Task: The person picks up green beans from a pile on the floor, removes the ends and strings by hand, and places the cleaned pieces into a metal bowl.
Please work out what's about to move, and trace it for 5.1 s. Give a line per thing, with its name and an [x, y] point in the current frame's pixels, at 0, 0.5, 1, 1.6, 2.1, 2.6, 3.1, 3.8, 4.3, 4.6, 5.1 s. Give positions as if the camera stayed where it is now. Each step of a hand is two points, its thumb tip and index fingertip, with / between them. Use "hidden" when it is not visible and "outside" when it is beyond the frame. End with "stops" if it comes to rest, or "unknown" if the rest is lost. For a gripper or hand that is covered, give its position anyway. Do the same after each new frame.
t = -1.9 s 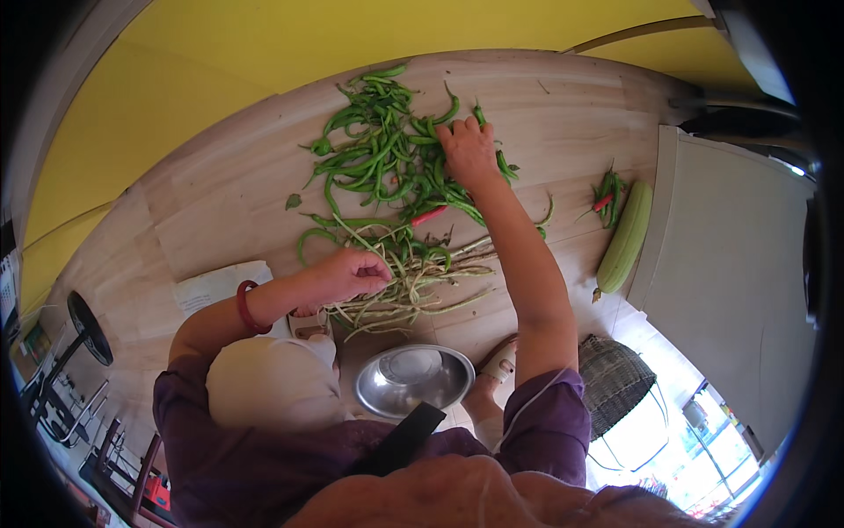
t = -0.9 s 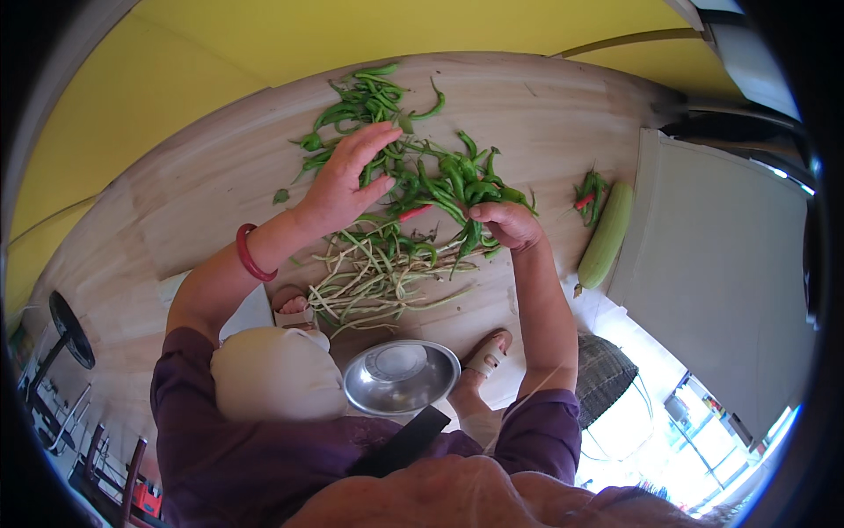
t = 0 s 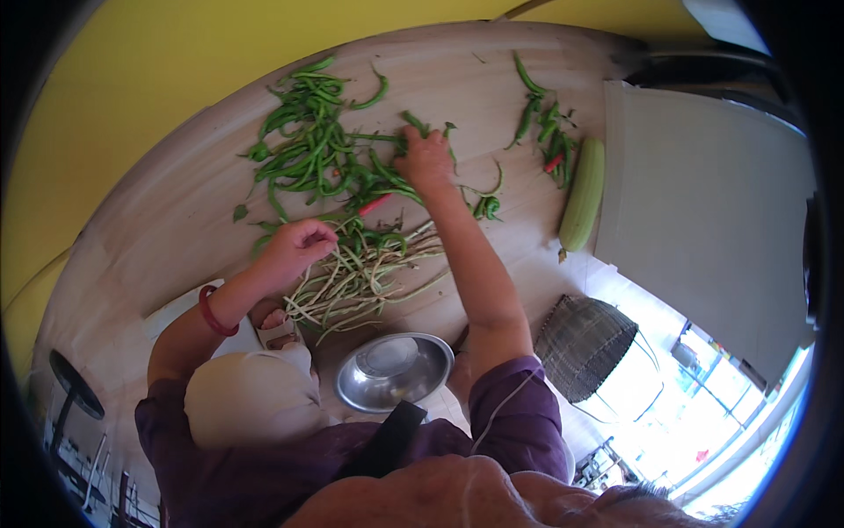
long green pepper: [380, 139] [399, 146] [513, 138] [384, 194] [538, 127] hidden hidden hidden hidden hidden hidden
small green pepper: [448, 137] [448, 137] [448, 137] [448, 137] [448, 137] [423, 110] [477, 102] hidden hidden hidden hidden
curled green pepper: [488, 207] [488, 207] [488, 207] [488, 207] [488, 207] [488, 207] [488, 207] [488, 207] [492, 216] [494, 217] [544, 210]
left hand: [331, 246]/[334, 240] [331, 255]/[334, 251] [333, 251]/[335, 249] [359, 220]/[352, 206] [317, 248]/[314, 232] [306, 240]/[304, 228] [309, 246]/[307, 237] [343, 257]/[345, 250] [347, 267]/[349, 259] stops
right hand: [402, 161]/[408, 132] [418, 155]/[417, 139] [525, 118]/[527, 119] [417, 166]/[420, 166] [549, 132]/[549, 135] [417, 121]/[425, 125] [474, 99]/[475, 111] [487, 233]/[494, 224] [470, 227]/[484, 217] [478, 221]/[491, 210] [534, 224]/[536, 218]

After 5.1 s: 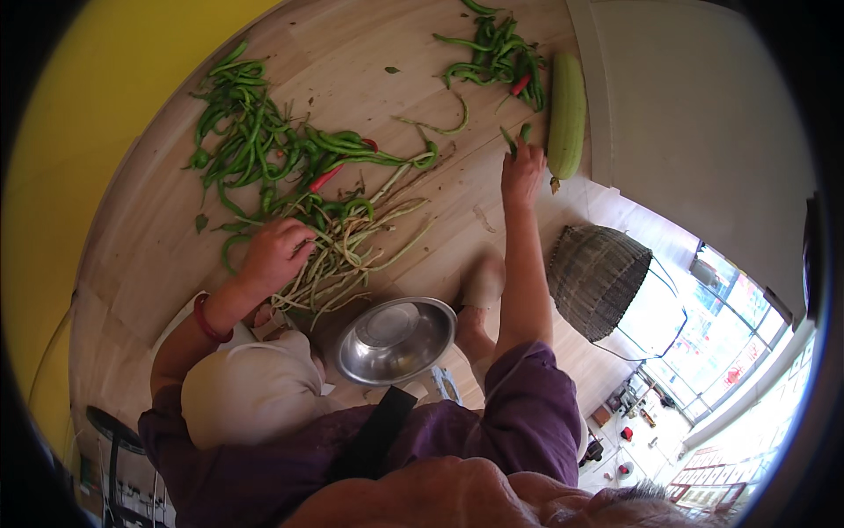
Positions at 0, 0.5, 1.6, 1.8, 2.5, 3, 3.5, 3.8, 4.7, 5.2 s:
curled green pepper: [520, 137] [500, 108] [500, 108] hidden hidden hidden hidden hidden hidden hidden
bunch of red and green peppers: [326, 174] [326, 174] [436, 125] [479, 107] [500, 63] stops
bunch of short green peppers: hidden hidden hidden hidden [338, 196] [333, 196] [329, 195] [331, 180] [380, 234] [424, 200]
left hand: [311, 246]/[310, 237] [309, 244]/[308, 237] [308, 232]/[306, 224] [309, 236]/[307, 230] [314, 246]/[313, 238] [305, 241]/[307, 230] [293, 221]/[300, 207] [291, 228]/[297, 219] [336, 240]/[339, 190] [349, 299]/[357, 289]
right hand: [513, 154]/[514, 147] [446, 139]/[445, 132] [424, 144]/[429, 137] [463, 125]/[467, 121] [417, 104]/[415, 94] [296, 153]/[317, 141] [345, 196]/[332, 181] [350, 180]/[342, 164] [400, 238]/[385, 213] [432, 212]/[424, 201]

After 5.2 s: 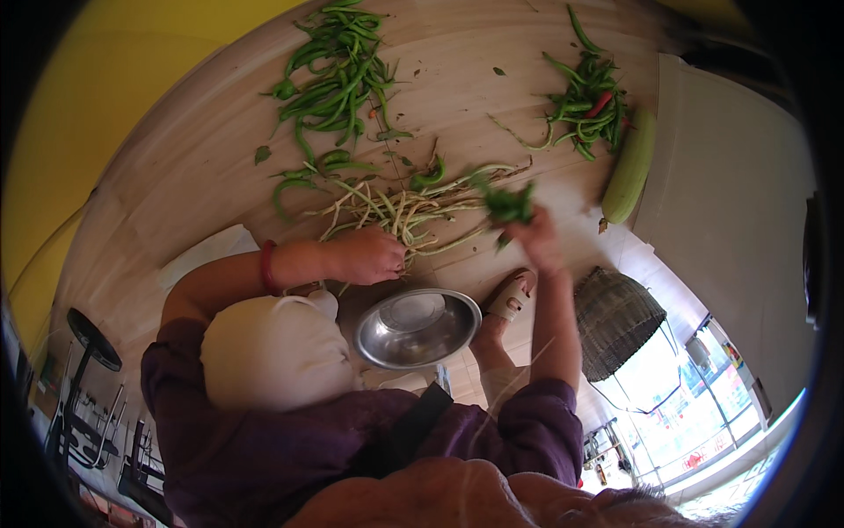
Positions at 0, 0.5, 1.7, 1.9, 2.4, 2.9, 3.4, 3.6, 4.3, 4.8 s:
bunch of short green peppers: [508, 205] [574, 123] hidden hidden hidden hidden hidden hidden hidden hidden
bunch of long green peppers: hidden [337, 108] [337, 108] [337, 108] [344, 106] [342, 115] [381, 139] [401, 151] [595, 133] [578, 139]
small bunch of green peppers: hidden hidden hidden hidden hidden hidden hidden hidden [330, 119] [259, 161]
left hand: [392, 276]/[404, 269] [319, 153]/[319, 151] [308, 155]/[297, 160] [289, 167]/[278, 167] [310, 125]/[305, 105] [325, 142]/[334, 133] [292, 136]/[305, 120] [322, 143]/[334, 132] [321, 129]/[320, 120] [268, 182]/[264, 174]
right hand: [503, 218]/[497, 205] [463, 183]/[456, 175] [456, 173]/[457, 172] [472, 166]/[469, 165] [364, 120]/[378, 108] [322, 134]/[333, 126] [378, 149]/[371, 126] [410, 158]/[397, 134] [602, 142]/[609, 143] [336, 206]/[332, 199]

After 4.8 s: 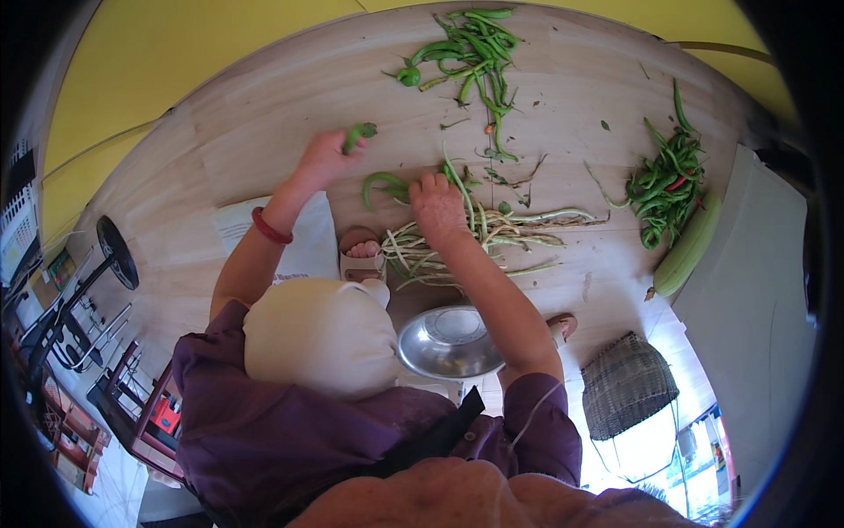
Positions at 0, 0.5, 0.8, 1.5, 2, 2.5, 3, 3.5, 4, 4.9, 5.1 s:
handful of green peppers: [396, 189] [454, 191] [471, 188] [519, 216] [560, 208] [569, 180] [565, 186] [503, 174] [529, 186] [514, 171] [541, 172]
small bunch of green peppers: [357, 136] [374, 156] [453, 177] hidden hidden hidden hidden hidden hidden hidden hidden
large bunch of green peppers: [475, 48] [475, 48] [475, 48] [488, 48] [491, 67] [482, 115] [459, 138] [461, 146] [448, 134] [485, 164] hidden
left hand: [361, 159]/[359, 150] [383, 180]/[380, 169] [438, 185]/[438, 171] [487, 42]/[511, 31] [510, 64]/[529, 51] [495, 112]/[516, 114] [482, 115]/[496, 127] [471, 144]/[492, 127] [456, 138]/[481, 121] [496, 162]/[507, 152] [514, 207]/[522, 157]
right hand: [423, 203]/[421, 196] [438, 197]/[430, 194] [459, 183]/[456, 184] [497, 216]/[494, 217] [541, 195]/[533, 194] [528, 167]/[539, 163] [533, 178]/[544, 183] [464, 176]/[477, 159] [500, 191]/[522, 184] [462, 181]/[509, 152] [505, 179]/[536, 155]

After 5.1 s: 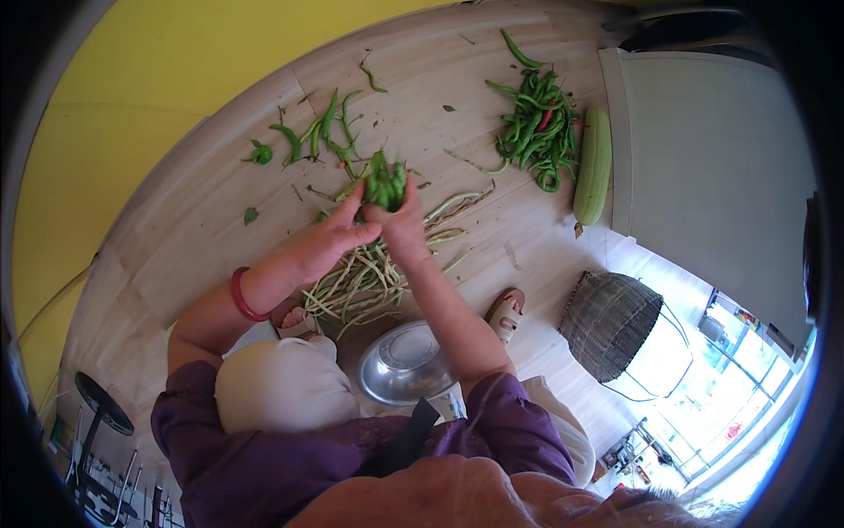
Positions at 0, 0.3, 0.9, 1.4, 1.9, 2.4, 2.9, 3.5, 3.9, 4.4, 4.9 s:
handful of green peppers: [384, 183] [521, 134] [534, 128] hidden hidden hidden hidden hidden hidden hidden hidden
pair of curved green peppers: [274, 147] [274, 147] [285, 134] [250, 151] [253, 155] [277, 129] [311, 139] [536, 129] hidden hidden hidden
bunch of thin green peppers: [338, 116] [338, 116] [338, 116] [362, 101] [384, 89] [378, 87] [358, 126] [540, 128] hidden hidden hidden
slender light green peppers: hidden hidden [355, 179] [355, 179] [355, 179] [355, 179] [355, 179] [355, 179] [355, 179] [373, 160] [429, 164]
left hand: [375, 225]/[373, 178] [348, 208]/[351, 195] [303, 145]/[289, 148] [242, 166]/[237, 159] [264, 165]/[255, 158] [298, 134]/[289, 141] [324, 121]/[340, 132] [319, 209]/[312, 207] [326, 229]/[315, 225] [309, 222]/[302, 221] [282, 279]/[277, 277]
right hand: [369, 204]/[391, 170] [525, 135]/[526, 126] [411, 118]/[412, 111] [361, 117]/[367, 114] [387, 93]/[389, 99] [379, 89]/[377, 95] [364, 122]/[348, 126] [547, 119]/[542, 119] [501, 140]/[507, 137] [374, 168]/[376, 171] [440, 156]/[430, 154]

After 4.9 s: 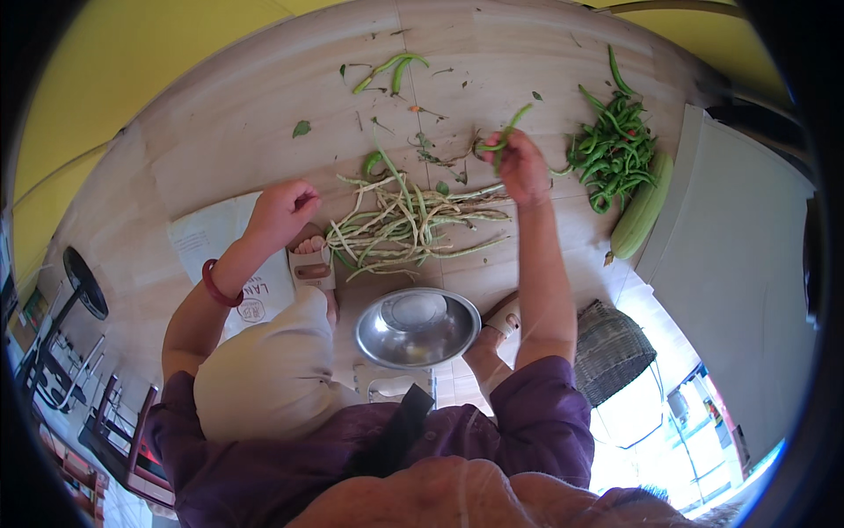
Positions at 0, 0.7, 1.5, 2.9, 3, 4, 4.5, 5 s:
metal bowl: [418, 327] [418, 327] [418, 327] [426, 308] [425, 308] [414, 323] stops
left hand: [316, 204]/[311, 200] [311, 284]/[308, 282] [319, 288]/[321, 288] [275, 298]/[280, 303] [278, 301]/[282, 305] [305, 331]/[306, 335] [324, 368]/[326, 372] [337, 367]/[339, 371]
right hand: [514, 136]/[505, 131] [469, 87]/[460, 74] [409, 232]/[396, 221] [486, 256]/[486, 256] [483, 253]/[483, 253] [409, 230]/[406, 220] [372, 236]/[375, 227] [346, 234]/[351, 230]

